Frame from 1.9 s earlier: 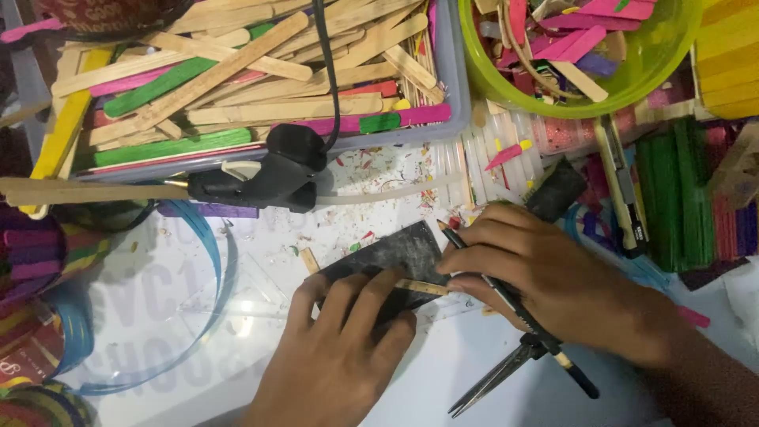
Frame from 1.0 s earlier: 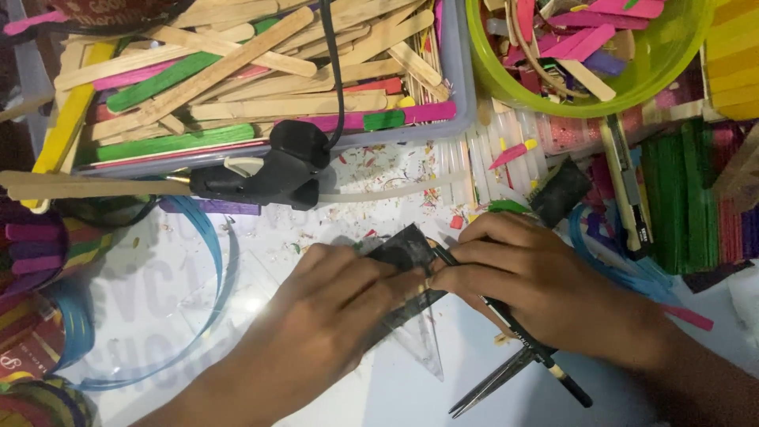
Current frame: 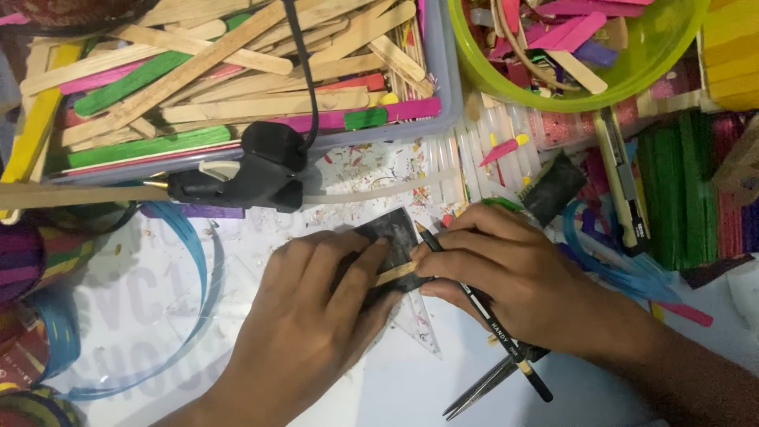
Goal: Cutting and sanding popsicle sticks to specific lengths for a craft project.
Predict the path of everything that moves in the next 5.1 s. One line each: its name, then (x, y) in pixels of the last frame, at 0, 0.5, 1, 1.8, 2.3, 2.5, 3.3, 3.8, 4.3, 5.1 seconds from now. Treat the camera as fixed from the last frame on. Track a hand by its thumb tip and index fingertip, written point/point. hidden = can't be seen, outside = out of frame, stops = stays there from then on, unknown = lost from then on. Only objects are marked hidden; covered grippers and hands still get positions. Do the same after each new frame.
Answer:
black pencil: (484, 312) (492, 315) (486, 324) (483, 312) (483, 312) (483, 310) (481, 310) (481, 309) (481, 310) (508, 317)
left hand: (401, 292)/(381, 244) (403, 273)/(387, 254) (405, 267)/(388, 249) (407, 272)/(401, 246) stops
right hand: (422, 290)/(417, 269) (431, 291)/(417, 270) (453, 267)/(433, 275) (450, 268)/(427, 272) (448, 271)/(430, 273) (455, 267)/(428, 272) (450, 269)/(428, 270) (454, 261)/(434, 272) (443, 269)/(434, 271) (450, 277)/(427, 258)

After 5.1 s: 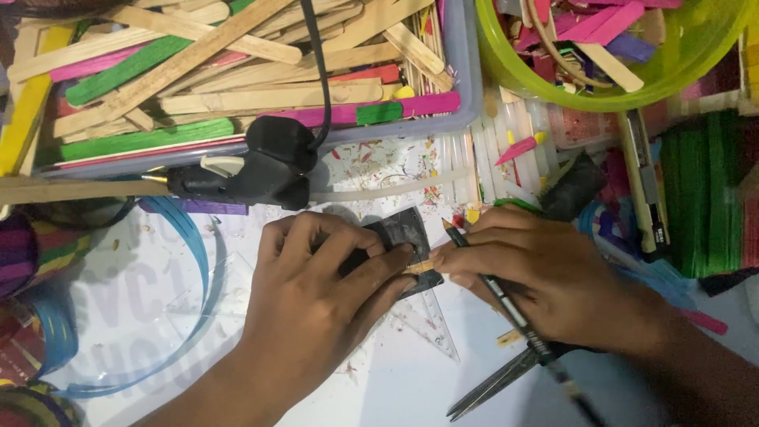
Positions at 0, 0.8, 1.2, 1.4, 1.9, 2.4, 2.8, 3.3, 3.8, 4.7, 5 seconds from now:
short plain popsicle stick: (416, 268) (414, 269) (414, 269) (414, 269) (417, 267) (415, 269) (415, 269) (417, 268) (404, 274) (435, 298) (425, 298)
black pencil: (522, 325) (567, 301) (563, 302) (562, 304) (569, 305) (566, 306) (567, 306) (567, 305) (503, 317) (581, 344) (466, 296)
black sandpaper piece: (389, 243) (386, 243) (387, 243) (387, 243) (388, 242) (387, 244) (386, 244) (386, 244) (382, 242) (390, 274) (390, 274)
left hand: (416, 276)/(408, 251) (415, 277)/(407, 252) (413, 273)/(409, 253) (415, 276)/(408, 252) (413, 273)/(408, 253) (416, 275)/(409, 252) (413, 274)/(409, 253) (415, 273)/(406, 253) (414, 275)/(388, 260) (416, 325)/(425, 308) (399, 318)/(417, 289)
right hand: (461, 281)/(437, 260) (452, 280)/(447, 265) (449, 280)/(442, 265) (450, 280)/(441, 267) (453, 313)/(481, 333) (450, 283)/(446, 273) (450, 283)/(451, 277) (453, 283)/(448, 279) (438, 298)/(412, 264) (469, 294)/(462, 253) (570, 246)/(492, 206)

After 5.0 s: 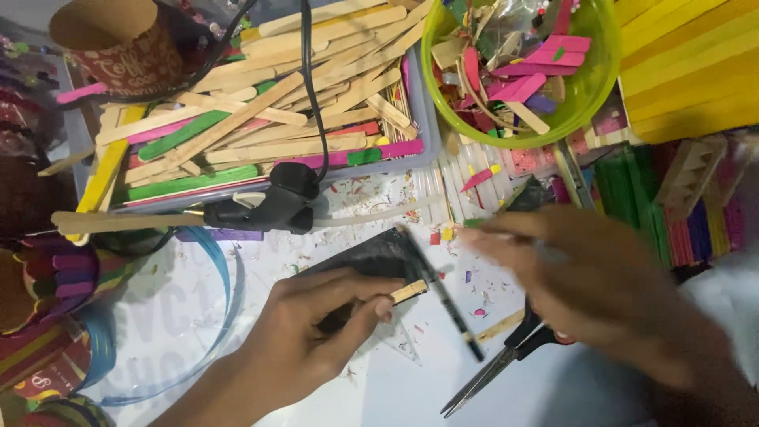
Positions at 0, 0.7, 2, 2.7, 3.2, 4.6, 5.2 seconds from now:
short plain popsicle stick: (406, 292) (414, 303) (411, 276) (427, 274) (413, 264) (413, 254) (415, 252)
black-handled scissors: (508, 353) (508, 353) (510, 287) (452, 291) (437, 278) (439, 274) (441, 273)
left hand: (385, 306)/(399, 286) (390, 325)/(403, 288) (393, 312)/(399, 300) (398, 286)/(431, 273) (387, 280)/(421, 258) (387, 273)/(418, 245) (392, 271)/(420, 244)
right hand: (529, 254)/(464, 225) (626, 314)/(609, 270) (538, 395)/(508, 252) (492, 388)/(464, 247) (475, 376)/(453, 244) (472, 364)/(447, 231) (475, 363)/(449, 228)

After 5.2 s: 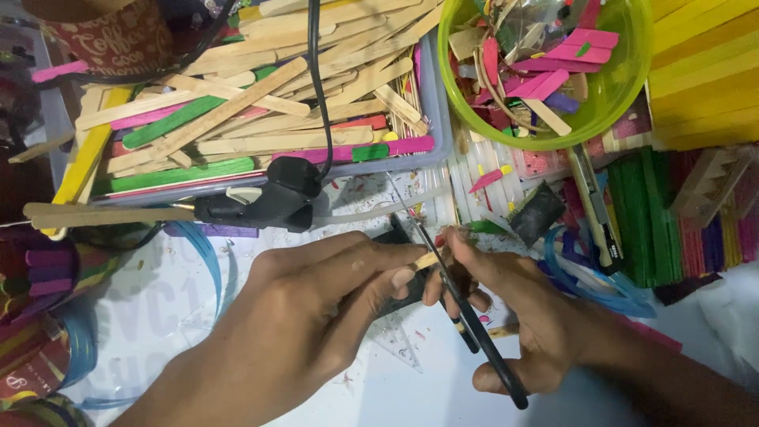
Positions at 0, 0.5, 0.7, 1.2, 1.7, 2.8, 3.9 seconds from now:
right hand: (482, 377)/(457, 232) (482, 377)/(461, 234) (483, 377)/(461, 232) (478, 376)/(462, 233) (472, 372)/(458, 232) (461, 368)/(459, 232) (452, 361)/(461, 234)

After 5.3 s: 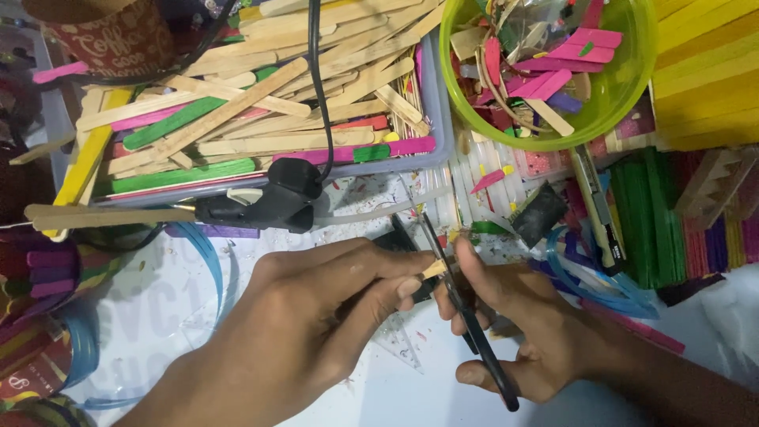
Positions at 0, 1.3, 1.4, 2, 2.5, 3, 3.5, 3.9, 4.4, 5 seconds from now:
short plain popsicle stick: (432, 270) (437, 278) (433, 279) (398, 283) (472, 335) (417, 288) hidden hidden hidden hidden
black-handled scissors: (451, 282) (473, 271) (523, 222) (555, 267) (533, 250) stops
black sandpaper piece: (387, 243) (387, 243) (387, 243) (387, 243) (387, 243) (367, 272) (364, 282) (366, 279) (367, 279) (358, 289)
left hand: (405, 287)/(436, 262) (407, 295)/(440, 263) (401, 295)/(446, 250) (401, 304)/(406, 276) (445, 351)/(435, 345) (389, 305)/(399, 291) (419, 360)/(406, 285) (412, 353)/(406, 285) (425, 372)/(407, 287) (442, 383)/(405, 289)
right hand: (456, 375)/(466, 243) (472, 296)/(481, 263) (518, 213)/(508, 233) (586, 345)/(600, 321) (494, 358)/(481, 285) (426, 286)/(426, 281) (416, 283)/(426, 287) (412, 289)/(427, 299) stops

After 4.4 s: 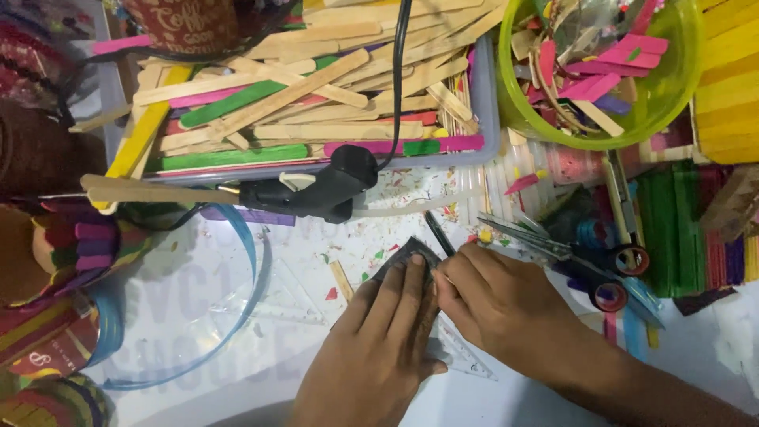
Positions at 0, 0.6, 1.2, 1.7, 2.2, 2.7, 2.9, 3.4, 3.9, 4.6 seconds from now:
short plain popsicle stick: hidden hidden hidden hidden hidden (487, 284) (482, 294) (467, 332) (478, 318) (457, 306)
black sandpaper piece: (397, 270) (389, 280) (391, 277) (390, 279) (392, 273) (415, 280) stops
left hand: (449, 365)/(436, 280) (468, 376)/(434, 283) (469, 376)/(433, 282) (468, 380)/(433, 283) (468, 384)/(435, 283) (462, 320)/(448, 300) (455, 313)/(452, 299) (456, 336)/(463, 323) (439, 317)/(443, 306) (443, 315)/(440, 310)
right hand: (438, 283)/(451, 289) (442, 278)/(453, 291) (442, 283)/(454, 292) (439, 283)/(457, 300) (441, 282)/(459, 294) (490, 287)/(468, 293) (478, 297)/(472, 306) (470, 339)/(473, 325) (482, 324)/(475, 307) (467, 306)/(473, 285)

